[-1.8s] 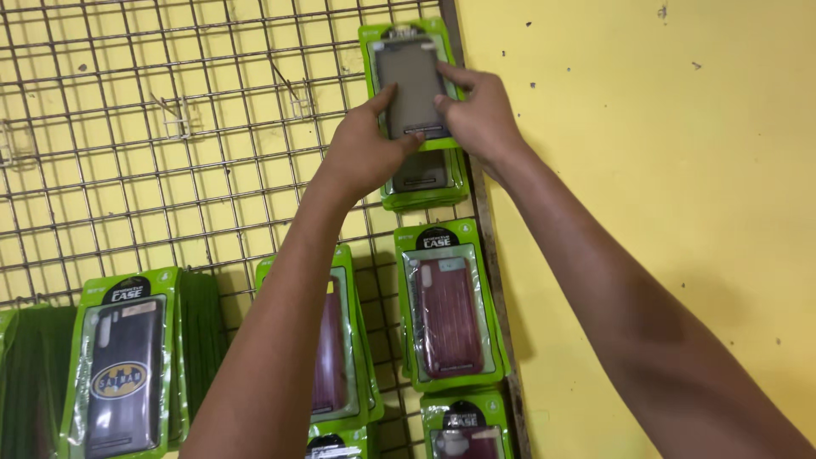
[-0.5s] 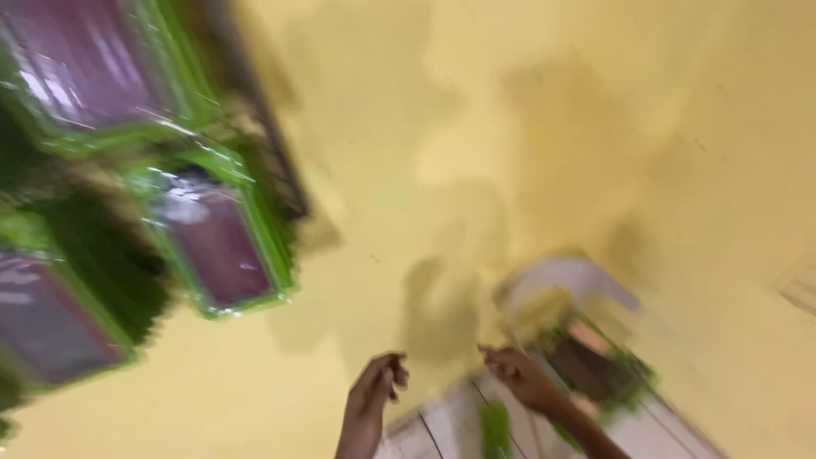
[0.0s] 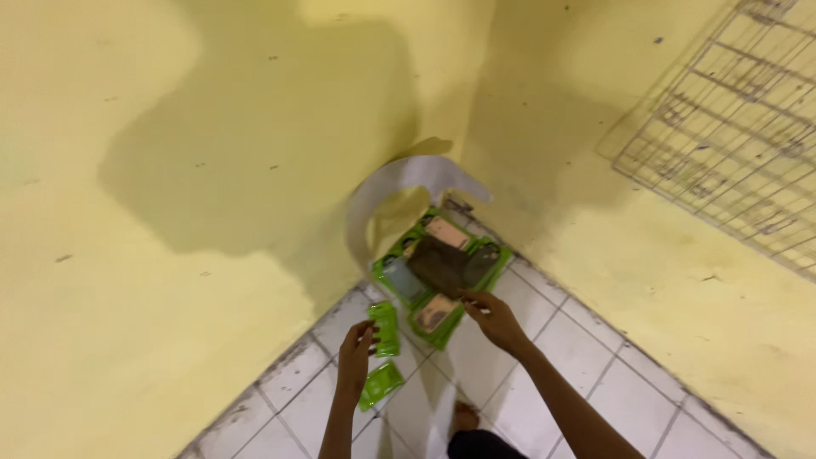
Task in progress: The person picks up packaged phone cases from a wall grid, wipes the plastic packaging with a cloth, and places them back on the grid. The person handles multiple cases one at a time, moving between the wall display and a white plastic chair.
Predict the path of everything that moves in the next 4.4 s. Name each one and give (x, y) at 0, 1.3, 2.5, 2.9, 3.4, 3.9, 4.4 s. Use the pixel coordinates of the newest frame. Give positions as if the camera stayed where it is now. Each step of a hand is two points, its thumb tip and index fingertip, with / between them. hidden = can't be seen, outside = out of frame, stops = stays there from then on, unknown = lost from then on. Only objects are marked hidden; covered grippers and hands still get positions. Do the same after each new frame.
light blue phone case in green packaging: (400, 277) (400, 277) (482, 242) (430, 208) (418, 156) (430, 173) (380, 188)
gray-brown wiping cloth: (440, 265) (429, 192) (422, 114) (447, 98) (465, 79) (467, 2) (458, 98)
left hand: (367, 330)/(372, 321) (460, 213)/(454, 211) (447, 193)/(449, 181) (427, 179)/(423, 166) (433, 106)/(399, 117) (441, 120)/(435, 117) (413, 130)/(405, 127)
right hand: (466, 304)/(461, 291) (459, 214)/(458, 219) (451, 166)/(437, 150) (462, 166)/(435, 138) (474, 120)/(458, 112) (477, 67)/(455, 34) (493, 132)/(464, 118)

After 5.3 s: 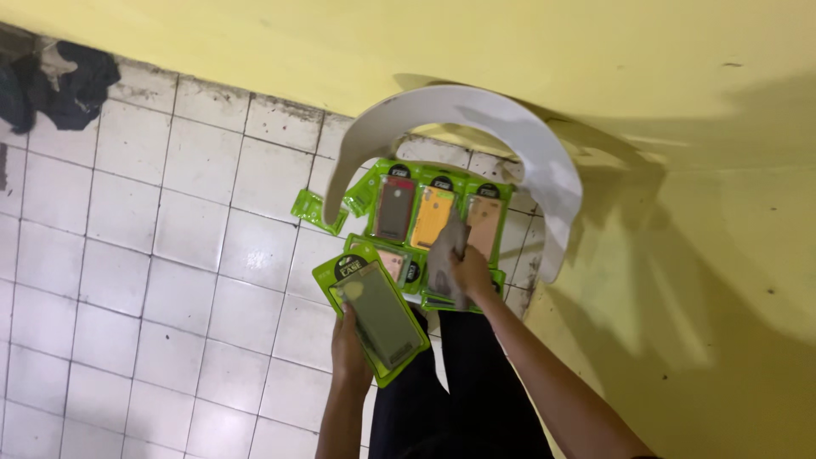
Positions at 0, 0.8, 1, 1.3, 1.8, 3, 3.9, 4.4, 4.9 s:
light blue phone case in green packaging: (374, 314) (233, 362) (109, 388) outside outside hidden hidden hidden hidden
gray-brown wiping cloth: (447, 259) (452, 211) stops
left hand: (347, 300)/(365, 291) (177, 362)/(217, 342) (41, 397)/(81, 363) outside outside unknown
right hand: (451, 248)/(458, 248) (261, 339)/(269, 318) (73, 388)/(87, 361) outside outside unknown

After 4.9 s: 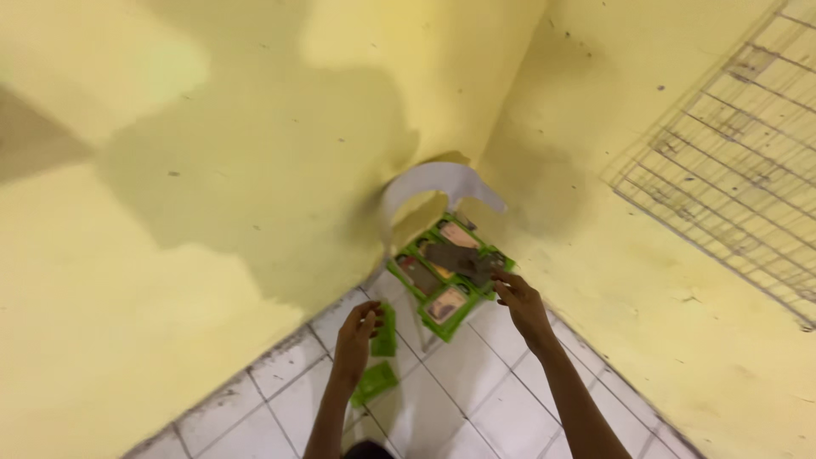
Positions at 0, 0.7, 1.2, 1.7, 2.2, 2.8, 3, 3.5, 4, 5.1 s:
orange phone case in green packaging: (440, 268) (440, 268) (440, 268) (440, 268) (436, 259) (471, 228) (457, 217) (383, 187) (448, 211) (480, 220)
gray-brown wiping cloth: (456, 260) (456, 260) (441, 237) (437, 234) (444, 212) (473, 166) (475, 113) (453, 155) (469, 64) (496, 138)
left hand: (372, 313)/(381, 305) (439, 259)/(435, 256) (435, 251)/(427, 250) (435, 248)/(424, 244) (441, 229)/(435, 232) (468, 209)/(461, 210) (463, 185)/(454, 187) (409, 163)/(416, 154) (455, 167)/(463, 148) (486, 175)/(455, 171)
right hand: (499, 283)/(494, 271) (480, 229)/(477, 222) (455, 232)/(451, 219) (446, 234)/(445, 226) (460, 207)/(458, 203) (483, 184)/(486, 157) (484, 128)/(474, 106) (473, 176)/(451, 159) (471, 98)/(455, 69) (496, 137)/(487, 150)

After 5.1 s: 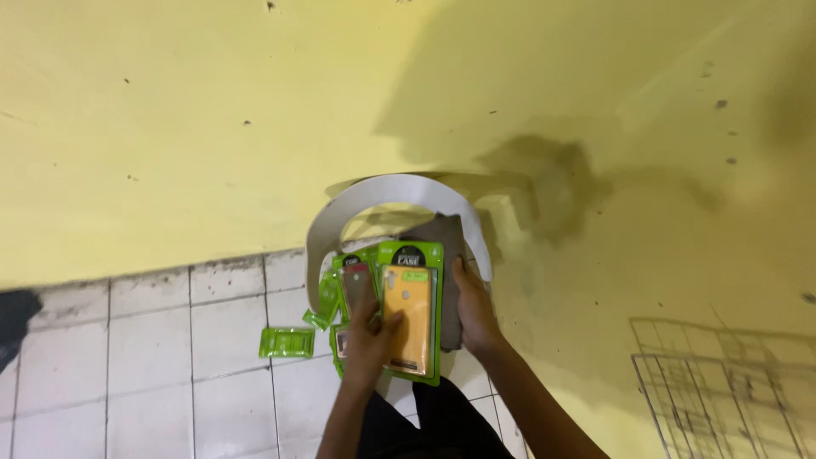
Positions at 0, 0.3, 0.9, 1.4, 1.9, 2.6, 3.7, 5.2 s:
orange phone case in green packaging: (408, 314) (391, 323) (373, 369) outside outside outside hidden hidden
gray-brown wiping cloth: (446, 270) (442, 303) (413, 294) (428, 305) stops
left hand: (398, 312)/(371, 274) (383, 325)/(360, 315) (365, 373)/(352, 368) outside outside unknown
right hand: (457, 261)/(444, 262) (439, 289)/(445, 290) (423, 319)/(427, 314) (271, 410)/(263, 404) outside outside unknown

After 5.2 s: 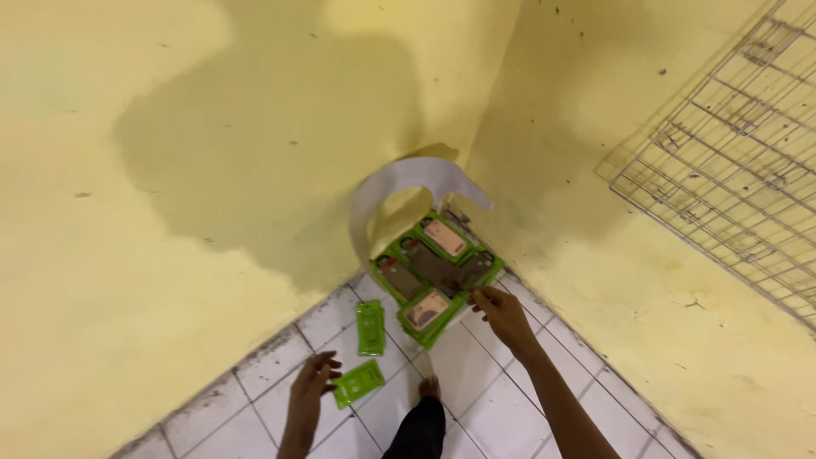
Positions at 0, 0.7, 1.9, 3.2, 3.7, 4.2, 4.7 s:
pink phone case in green packaging: (444, 237) (444, 237) (450, 283) (422, 258) (387, 251) (419, 242) (403, 256)
gray-brown wiping cloth: (439, 270) (439, 270) (444, 251) (478, 203) (474, 222) (477, 246) (482, 241)
left hand: (326, 362)/(334, 350) (436, 246)/(434, 243) (446, 271)/(438, 279) (427, 248)/(412, 239) (396, 255)/(378, 245) (435, 232)/(418, 212) (436, 250)/(405, 237)
right hand: (476, 291)/(468, 288) (491, 221)/(489, 220) (445, 250)/(450, 247) (479, 185)/(454, 170) (476, 200)/(455, 197) (510, 249)/(475, 229) (527, 236)/(484, 218)

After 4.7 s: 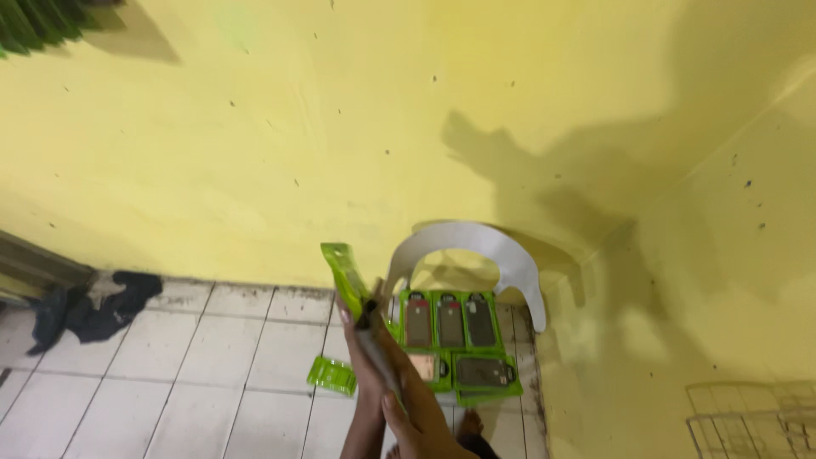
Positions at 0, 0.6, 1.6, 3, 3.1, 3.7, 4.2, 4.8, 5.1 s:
pink phone case in green packaging: (353, 300) (410, 316) (427, 396) outside outside outside outside hidden hidden
gray-brown wiping cloth: (377, 347) (472, 335) (447, 313) hidden hidden hidden hidden hidden hidden
left hand: (348, 317)/(346, 285) (386, 324)/(371, 301) (406, 408)/(403, 399) outside outside outside outside unknown
right hand: (386, 381)/(379, 328) (471, 319)/(470, 322) (461, 322)/(460, 312) outside outside outside outside unknown

